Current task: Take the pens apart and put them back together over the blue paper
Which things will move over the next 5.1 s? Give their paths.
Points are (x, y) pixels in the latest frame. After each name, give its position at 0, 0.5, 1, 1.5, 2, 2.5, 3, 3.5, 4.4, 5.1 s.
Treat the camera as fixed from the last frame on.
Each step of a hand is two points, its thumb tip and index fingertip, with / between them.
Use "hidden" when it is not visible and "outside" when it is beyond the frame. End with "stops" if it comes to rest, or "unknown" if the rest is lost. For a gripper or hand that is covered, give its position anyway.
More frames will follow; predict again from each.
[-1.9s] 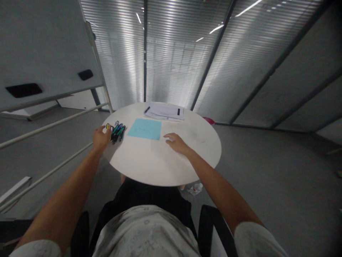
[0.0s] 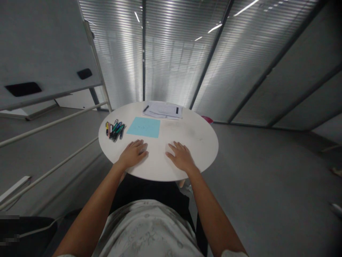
blue paper sheet: (144, 127) (144, 127) (144, 127) (144, 127) (144, 127) (144, 127) (160, 132) stops
right hand: (167, 153)/(169, 145) (167, 153)/(169, 145) (167, 153)/(169, 145) (167, 153)/(169, 145) (167, 154)/(169, 145) (155, 140)/(153, 135) (170, 147)/(169, 143) (174, 147)/(171, 143) stops

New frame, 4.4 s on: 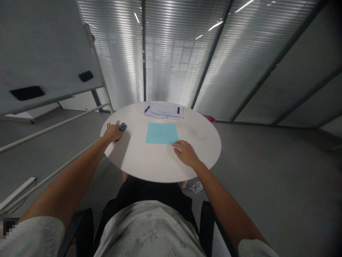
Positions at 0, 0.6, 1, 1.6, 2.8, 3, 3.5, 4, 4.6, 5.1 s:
green pen with black grip: hidden hidden (122, 126) (117, 121) (160, 135) stops
left hand: (121, 133)/(121, 130) (124, 130)/(122, 132) (123, 128)/(122, 131) (117, 121)/(118, 123) (151, 134)/(149, 134) stops
right hand: (175, 148)/(172, 145) (176, 148)/(173, 144) (176, 148)/(173, 145) (176, 148)/(173, 145) (170, 132)/(169, 133) stops

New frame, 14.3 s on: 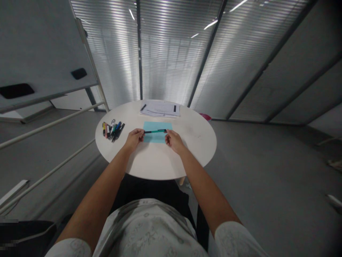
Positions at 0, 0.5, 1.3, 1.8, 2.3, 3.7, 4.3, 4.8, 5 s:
green pen with black grip: (156, 131) (156, 133) (156, 135) (157, 132) (161, 131) (169, 130) (173, 127) (167, 132) (167, 132)
right hand: (167, 129)/(166, 133) (166, 130)/(165, 132) (164, 131)/(164, 134) (165, 131)/(167, 133) (171, 128)/(172, 129) (177, 125)/(177, 127) (182, 124)/(182, 126) (171, 137)/(167, 136) (169, 138)/(166, 138)

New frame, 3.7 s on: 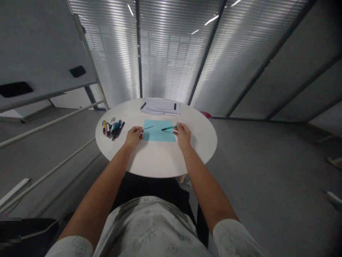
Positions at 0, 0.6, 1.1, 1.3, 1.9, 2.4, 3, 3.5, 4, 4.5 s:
thin pen ink refill: (148, 128) (148, 128) (150, 129) (151, 130) (155, 134) (156, 132) (160, 132) stops
left hand: (143, 129)/(142, 129) (144, 129)/(142, 129) (147, 132)/(145, 131) (148, 132)/(146, 132) (150, 134)/(149, 135) (149, 132)/(148, 134) (148, 133)/(148, 131) (147, 131)/(143, 130) (148, 133)/(146, 132) (149, 131)/(148, 130)
right hand: (178, 123)/(178, 124) (183, 122)/(183, 124) (171, 135)/(167, 134) (170, 136)/(166, 136) (163, 136)/(162, 135) (166, 133)/(165, 133) (168, 134)/(167, 133) (166, 136)/(163, 136) stops

